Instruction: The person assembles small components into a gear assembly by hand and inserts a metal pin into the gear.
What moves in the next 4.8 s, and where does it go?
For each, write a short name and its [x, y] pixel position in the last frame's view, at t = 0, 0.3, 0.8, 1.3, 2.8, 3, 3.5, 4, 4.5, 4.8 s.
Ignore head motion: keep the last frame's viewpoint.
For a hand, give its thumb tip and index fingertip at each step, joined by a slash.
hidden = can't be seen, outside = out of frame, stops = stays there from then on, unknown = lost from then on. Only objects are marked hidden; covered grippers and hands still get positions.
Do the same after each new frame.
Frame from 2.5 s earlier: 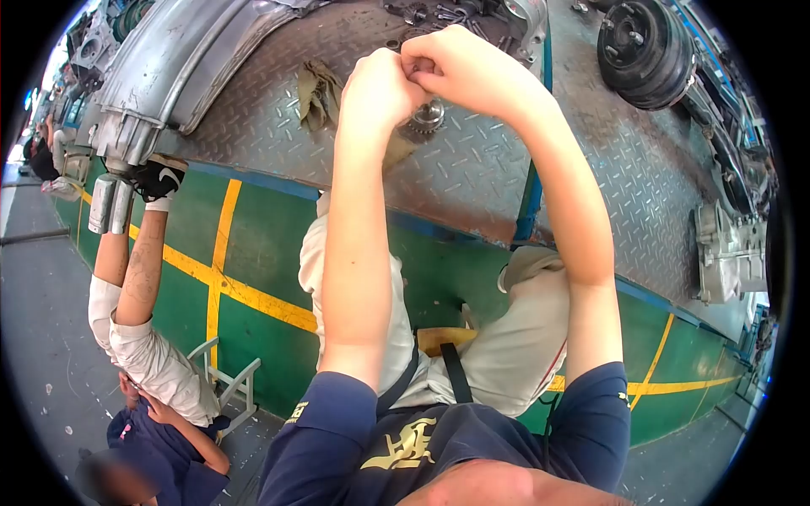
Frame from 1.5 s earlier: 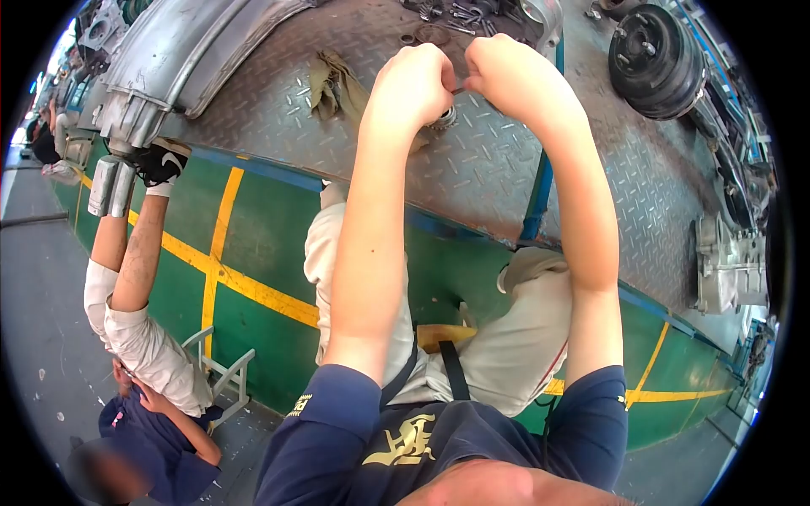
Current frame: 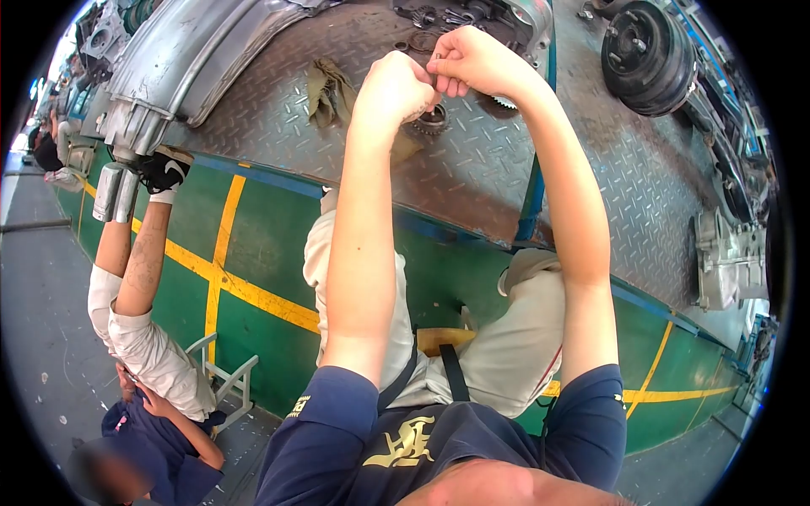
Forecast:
left hand: [424, 96]/[430, 100] [428, 97]/[430, 94] [438, 106]/[435, 93] [433, 109]/[432, 102] [436, 95]/[435, 90] [437, 95]/[434, 89] [437, 101]/[435, 92] [436, 107]/[432, 104] [433, 107]/[435, 101] [426, 100]/[426, 94]
right hand: [431, 64]/[434, 72] [436, 69]/[442, 75] [448, 72]/[458, 72] [438, 93]/[439, 90] [455, 84]/[469, 77] [459, 81]/[473, 77] [456, 82]/[457, 78] [447, 80]/[447, 76] [433, 85]/[432, 88] [420, 69]/[422, 72]

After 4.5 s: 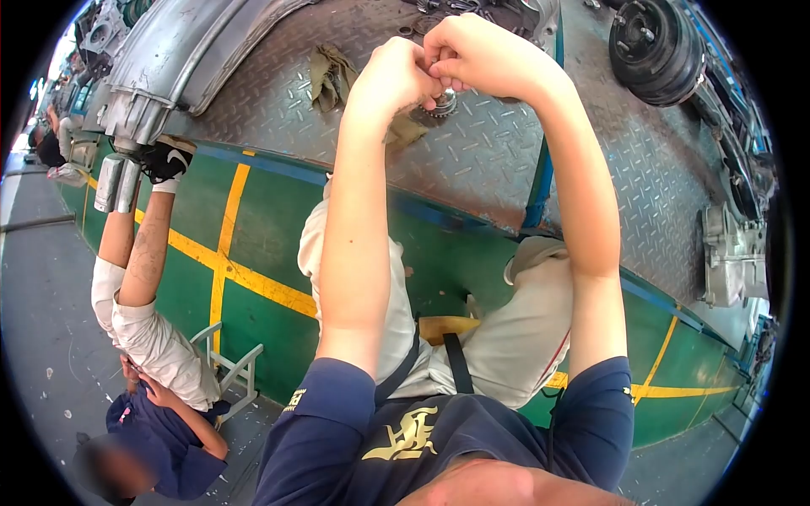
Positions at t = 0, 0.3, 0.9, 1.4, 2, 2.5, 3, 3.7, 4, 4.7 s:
thin metal pin: hidden hidden [435, 57] [455, 68] hidden hidden hidden hidden hidden hidden
left hand: [438, 90]/[440, 84] [431, 83]/[431, 77] [436, 73]/[433, 69] [454, 80]/[446, 71] [429, 94]/[433, 86] [428, 82]/[432, 80] [448, 72]/[441, 68] [447, 94]/[451, 84] [444, 100]/[444, 90] [425, 79]/[437, 76]
right hand: [438, 67]/[437, 70] [424, 51]/[427, 55] [446, 50]/[441, 55] [462, 55]/[467, 63] [439, 74]/[440, 70] [429, 57]/[426, 59] [456, 48]/[461, 50] [464, 76]/[468, 80] [458, 89]/[461, 86] [426, 58]/[426, 62]

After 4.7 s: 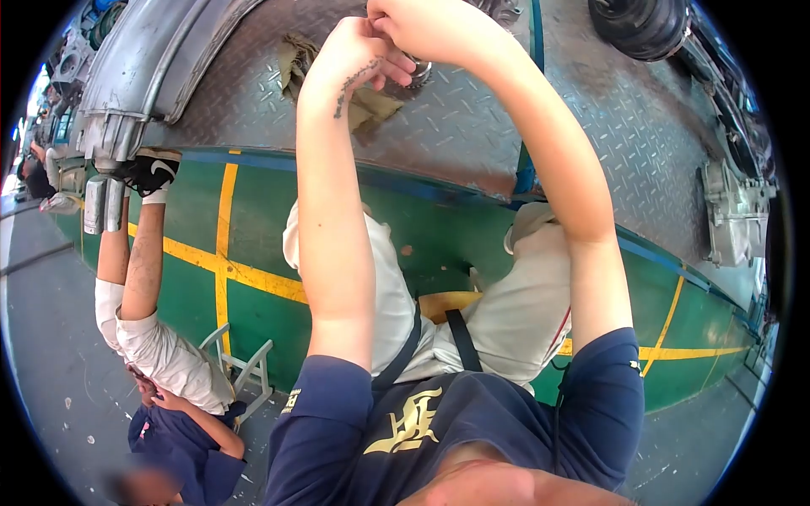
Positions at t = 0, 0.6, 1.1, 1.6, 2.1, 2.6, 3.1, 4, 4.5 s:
thin metal pin: hidden [420, 30] [438, 46] hidden hidden hidden hidden [425, 51] hidden
left hand: [391, 51]/[404, 46] [424, 41]/[406, 35] [438, 54]/[423, 48] [416, 71]/[420, 68] [399, 63]/[410, 57] [412, 48]/[414, 48] [429, 49]/[407, 36] [425, 65]/[412, 56] [402, 65]/[405, 53]
right hand: [388, 29]/[390, 33] [421, 22]/[422, 25] [449, 27]/[456, 29] [420, 68]/[428, 65] [389, 37]/[382, 41] [399, 21]/[397, 34] [411, 27]/[410, 28] [438, 42]/[443, 39] [406, 46]/[414, 41]

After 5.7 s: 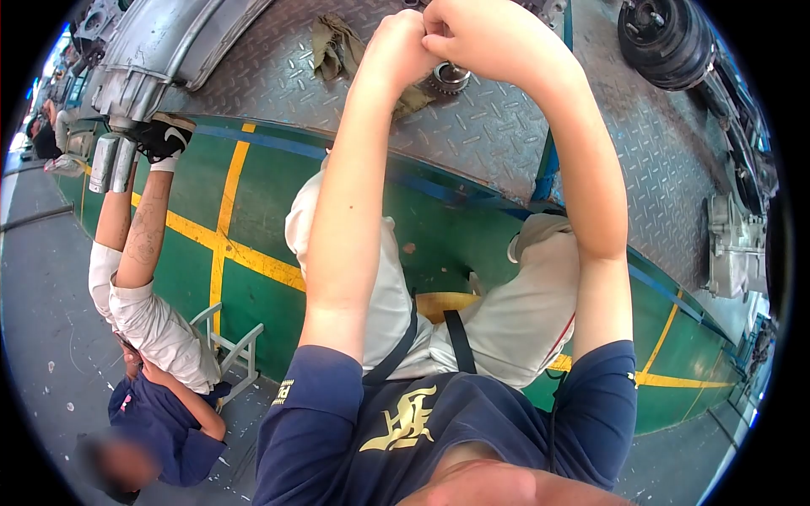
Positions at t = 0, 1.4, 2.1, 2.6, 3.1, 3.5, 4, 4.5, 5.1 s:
thin metal pin: hidden [441, 29] [458, 28] [472, 36] [475, 44] [466, 50] hidden hidden [434, 41]
left hand: [444, 43]/[437, 34] [453, 58]/[441, 50] [459, 51]/[442, 45] [463, 53]/[453, 43] [462, 56]/[454, 49] [464, 58]/[455, 45] [457, 59]/[448, 50] [463, 38]/[448, 34] [443, 46]/[427, 54]
right hand: [440, 41]/[456, 40] [444, 22]/[439, 15] [471, 16]/[465, 12] [486, 18]/[489, 21] [496, 21]/[497, 23] [473, 36]/[480, 28] [470, 41]/[478, 36] [456, 34]/[467, 31] [434, 4]/[435, 4]

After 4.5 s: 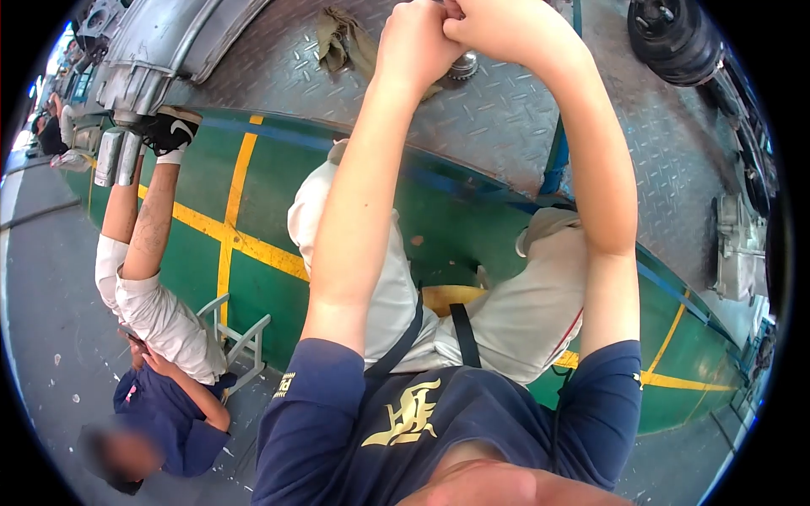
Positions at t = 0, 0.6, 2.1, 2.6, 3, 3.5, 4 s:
left hand: [469, 28]/[454, 24] [449, 36]/[433, 44] [485, 29]/[462, 26] [477, 37]/[464, 34] [467, 49]/[456, 53] [467, 47]/[459, 46] [473, 40]/[454, 29]
right hand: [461, 23]/[473, 21] outside [475, 19]/[480, 15] [486, 18]/[479, 20] [491, 29]/[482, 28] [488, 26]/[478, 25] [467, 10]/[462, 10]

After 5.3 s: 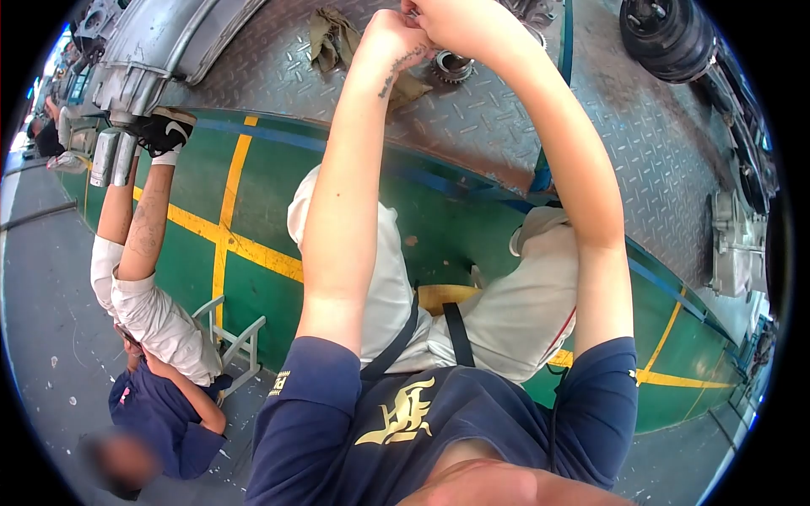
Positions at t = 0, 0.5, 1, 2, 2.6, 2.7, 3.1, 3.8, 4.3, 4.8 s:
left hand: [432, 38]/[426, 44] [459, 33]/[445, 30] [451, 55]/[445, 41] [465, 51]/[442, 47] [456, 46]/[451, 43] [453, 47]/[450, 42] [459, 52]/[445, 39] [463, 50]/[450, 42] [471, 50]/[450, 42] [465, 46]/[452, 48]
right hand: [425, 17]/[420, 16] [445, 19]/[440, 17] [464, 23]/[459, 19] [449, 2]/outside [444, 19]/[445, 17] [442, 19]/[443, 17] [452, 10]/[461, 12] [469, 16]/[476, 17] [482, 4]/[486, 7] [456, 16]/[455, 12]

